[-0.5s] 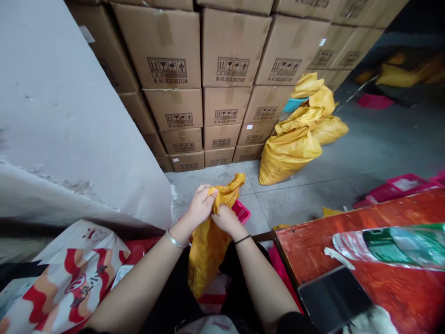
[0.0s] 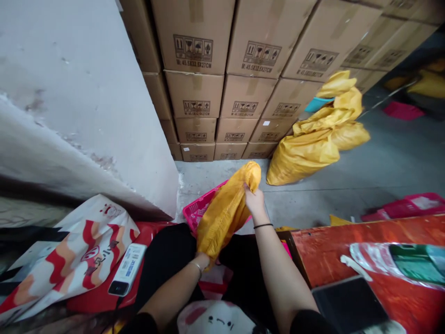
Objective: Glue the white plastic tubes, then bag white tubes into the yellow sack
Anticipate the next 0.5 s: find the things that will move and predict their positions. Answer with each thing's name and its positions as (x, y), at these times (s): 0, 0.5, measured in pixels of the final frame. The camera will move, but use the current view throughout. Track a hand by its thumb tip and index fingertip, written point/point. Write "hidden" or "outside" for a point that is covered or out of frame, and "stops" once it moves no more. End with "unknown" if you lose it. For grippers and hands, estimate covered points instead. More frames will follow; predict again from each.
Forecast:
right hand: (244, 184)/(240, 189) (215, 216)/(206, 210)

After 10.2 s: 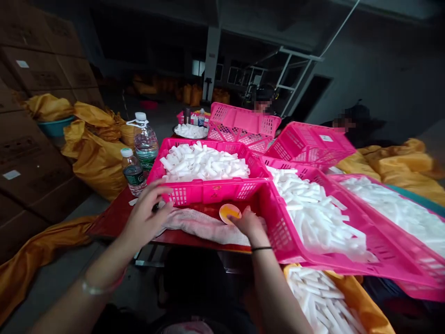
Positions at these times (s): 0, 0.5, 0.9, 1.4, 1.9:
small white dish of yellow glue: (230, 214) (228, 214) (199, 224) (103, 224) (112, 219)
left hand: (172, 201)/(172, 192) (110, 260)/(111, 253) (98, 270)/(99, 262) (3, 308)/(13, 299) (138, 260)/(143, 247)
right hand: (229, 216)/(244, 210) (220, 220)/(244, 202) (188, 237)/(214, 204) (83, 247)/(110, 200) (187, 252)/(189, 239)

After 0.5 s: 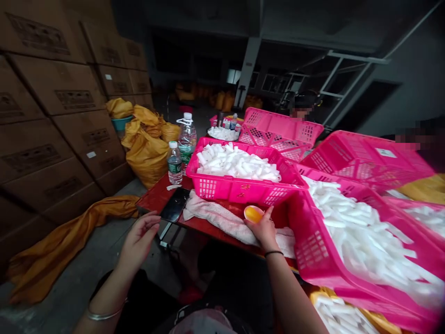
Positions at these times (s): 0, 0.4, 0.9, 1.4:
small white dish of yellow glue: (254, 214) (226, 216) (148, 199) (155, 197)
left hand: (160, 222)/(159, 218) (150, 228)/(149, 224) (94, 236)/(96, 234) (175, 231)/(180, 223)
right hand: (246, 218)/(274, 205) (216, 225)/(244, 200) (136, 212)/(158, 180) (216, 236)/(217, 225)

